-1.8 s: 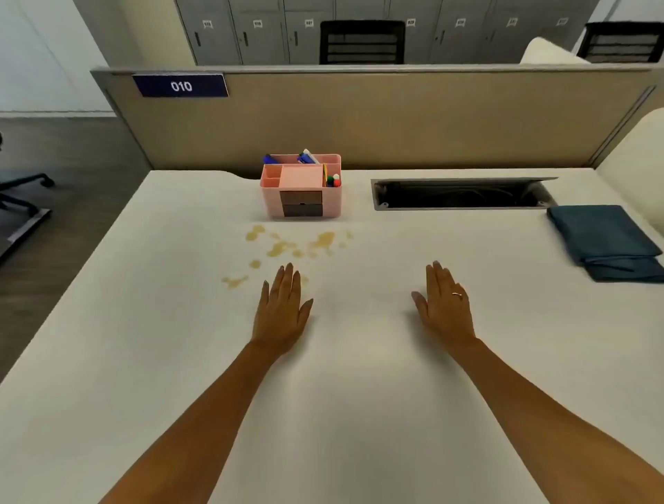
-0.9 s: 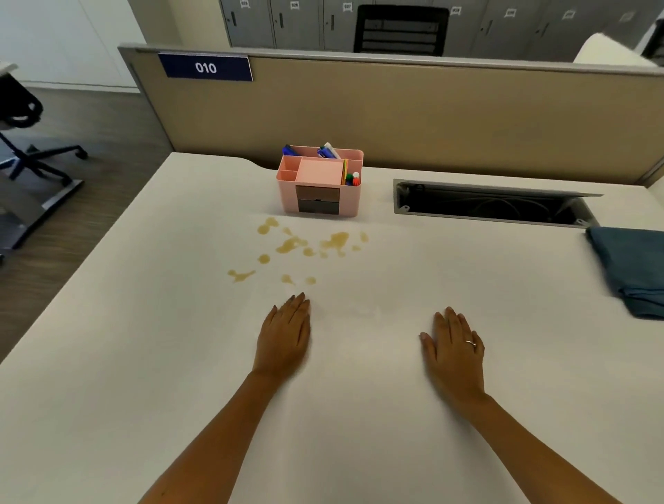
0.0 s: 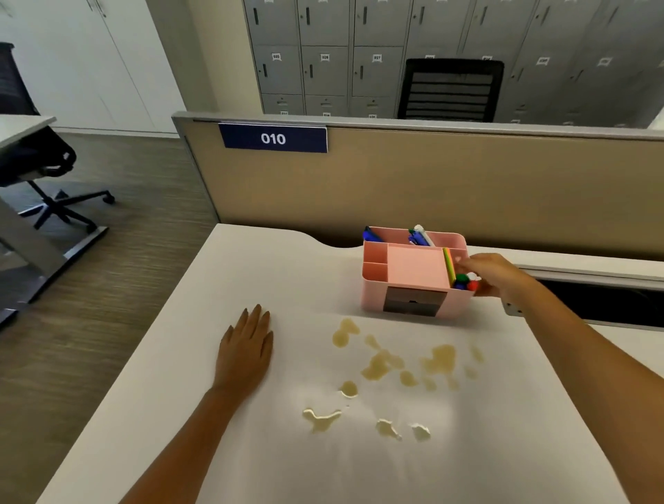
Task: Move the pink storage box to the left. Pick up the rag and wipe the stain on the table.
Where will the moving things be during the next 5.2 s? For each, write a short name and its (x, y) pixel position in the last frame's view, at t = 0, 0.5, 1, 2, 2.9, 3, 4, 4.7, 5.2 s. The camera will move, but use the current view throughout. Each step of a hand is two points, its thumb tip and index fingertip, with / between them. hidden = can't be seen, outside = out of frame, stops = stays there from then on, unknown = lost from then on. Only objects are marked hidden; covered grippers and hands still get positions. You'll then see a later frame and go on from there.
pink storage box: (417, 274) (363, 255) (259, 247) (254, 244) stops
dark blue rag: outside outside outside outside outside outside outside (506, 362) (501, 389)
left hand: (268, 334)/(264, 317) (270, 330)/(267, 311) (267, 325)/(267, 312) (234, 385)/(235, 356) (630, 425)/(584, 397) (647, 421)/(594, 389) (658, 440)/(634, 396) (312, 387)/(302, 361) (284, 355)/(280, 326)
right hand: (454, 261)/(459, 268) (409, 244)/(407, 251) (297, 231)/(300, 233) (506, 354)/(513, 353) outside outside outside (480, 379)/(475, 353) (445, 377)/(460, 335)

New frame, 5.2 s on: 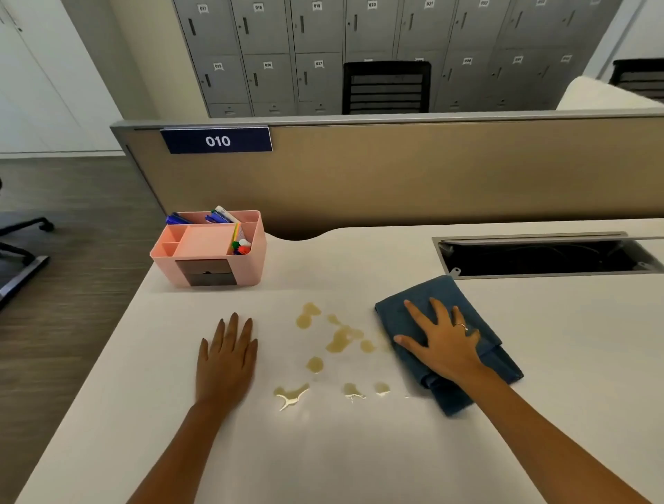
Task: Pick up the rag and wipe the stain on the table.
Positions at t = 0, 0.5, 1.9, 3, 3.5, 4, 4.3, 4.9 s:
dark blue rag: (446, 340) (440, 309) (408, 407) (384, 403) (368, 335) (369, 360) (349, 324) (354, 325)
left hand: (251, 343)/(245, 318) (252, 330)/(248, 305) (249, 335)/(247, 313) (240, 350)/(238, 325) (240, 349)/(237, 323) (240, 348)/(238, 323) (239, 343)/(237, 319) (241, 338)/(238, 314)
right hand: (398, 336)/(409, 300) (401, 294)/(407, 285) (374, 374)/(380, 356) (347, 376)/(353, 356) (337, 319)/(343, 303) (339, 336)/(346, 321) (318, 306)/(314, 294) (325, 307)/(320, 298)

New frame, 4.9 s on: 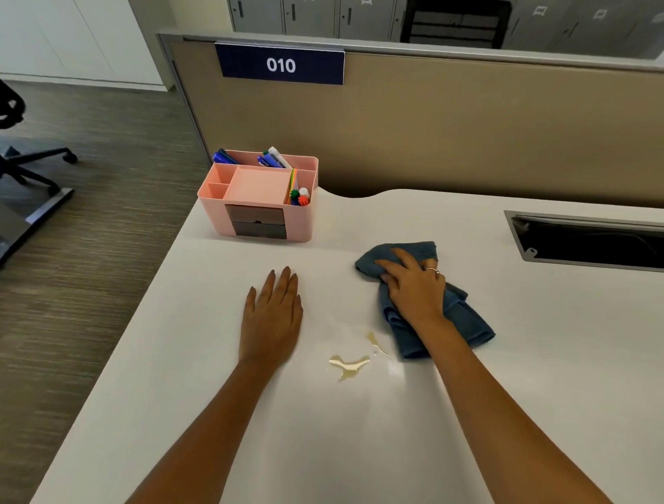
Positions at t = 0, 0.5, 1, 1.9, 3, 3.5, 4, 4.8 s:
dark blue rag: (420, 298) (459, 343) (369, 390) (391, 400) (327, 343) (416, 305) (354, 355) (363, 419)
left hand: (296, 298)/(290, 271) (292, 301)/(289, 276) (279, 333)/(273, 303) (270, 333)/(267, 306) (251, 343)/(250, 312) (252, 343)/(251, 310) (248, 340)/(248, 309) (247, 349)/(245, 316)
right hand: (385, 275)/(379, 264) (423, 320)/(412, 305) (325, 375)/(314, 359) (357, 385)/(351, 359) (294, 358)/(304, 329) (375, 289)/(406, 265) (327, 356)/(326, 325) (332, 427)/(323, 389)

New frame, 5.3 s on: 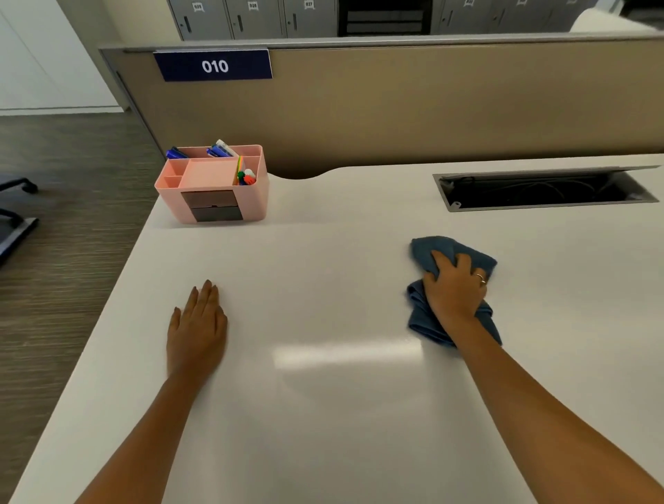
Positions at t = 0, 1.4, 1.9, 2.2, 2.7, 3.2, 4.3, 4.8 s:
dark blue rag: (453, 290) (437, 241) (305, 256) (382, 261) (401, 236) (293, 288) (361, 358) (488, 308)
left hand: (215, 311)/(211, 285) (225, 276)/(222, 255) (221, 276)/(219, 256) (221, 276)/(218, 255) (222, 276)/(219, 255) (221, 278)/(217, 256) (214, 320)/(208, 296) (217, 323)/(211, 299)
right hand: (429, 272)/(439, 252) (413, 224)/(422, 210) (277, 254)/(272, 245) (361, 253)/(355, 245) (381, 223)/(384, 208) (266, 285)/(261, 271) (342, 363)/(331, 338) (465, 301)/(471, 281)

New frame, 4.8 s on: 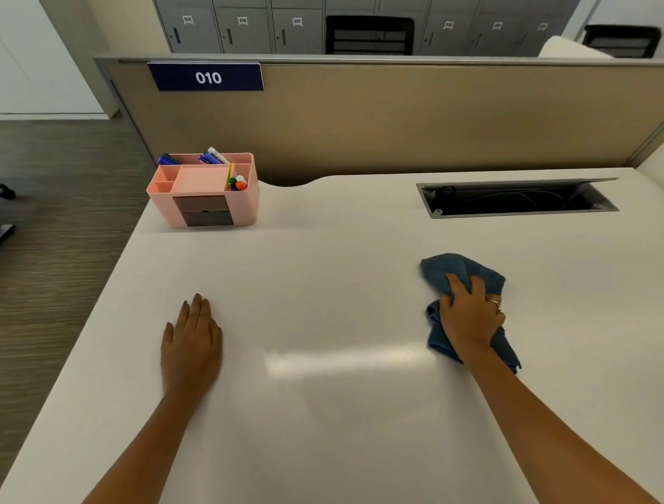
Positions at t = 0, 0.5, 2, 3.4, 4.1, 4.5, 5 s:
dark blue rag: (468, 308) (280, 339) (301, 264) (435, 295) (331, 321) (331, 320) (338, 257)
left hand: (208, 325)/(202, 302) (211, 315)/(204, 294) (209, 270)/(203, 250) (201, 316)/(197, 294) (205, 316)/(201, 292) (195, 309)/(200, 290) (187, 298)/(181, 278)
right hand: (446, 301)/(452, 282) (245, 346)/(247, 322) (285, 260)/(275, 241) (419, 297)/(416, 276) (295, 306)/(319, 276) (287, 363)/(289, 319) (301, 257)/(312, 250)

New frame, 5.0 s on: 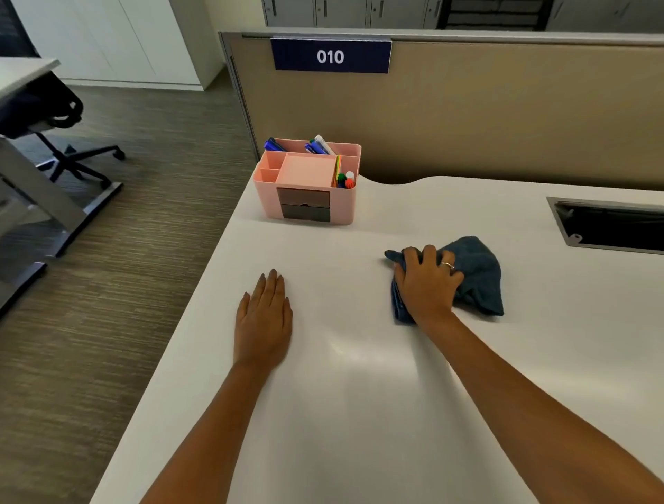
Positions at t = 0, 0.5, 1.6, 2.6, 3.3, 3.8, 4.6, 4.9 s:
dark blue rag: (448, 279) (366, 301) (554, 314) (627, 376) outside outside (373, 267) (461, 265)
left hand: (284, 301)/(278, 276) (284, 301)/(277, 276) (280, 304)/(276, 280) (284, 317)/(279, 294) (311, 295)/(311, 272) (304, 272)/(301, 251) stops
right hand: (403, 271)/(417, 266) (321, 313)/(323, 293) (500, 308)/(504, 294) (561, 360)/(562, 344) (605, 383)/(603, 361) (600, 302)/(613, 294) (331, 286)/(332, 272) (421, 274)/(418, 262)

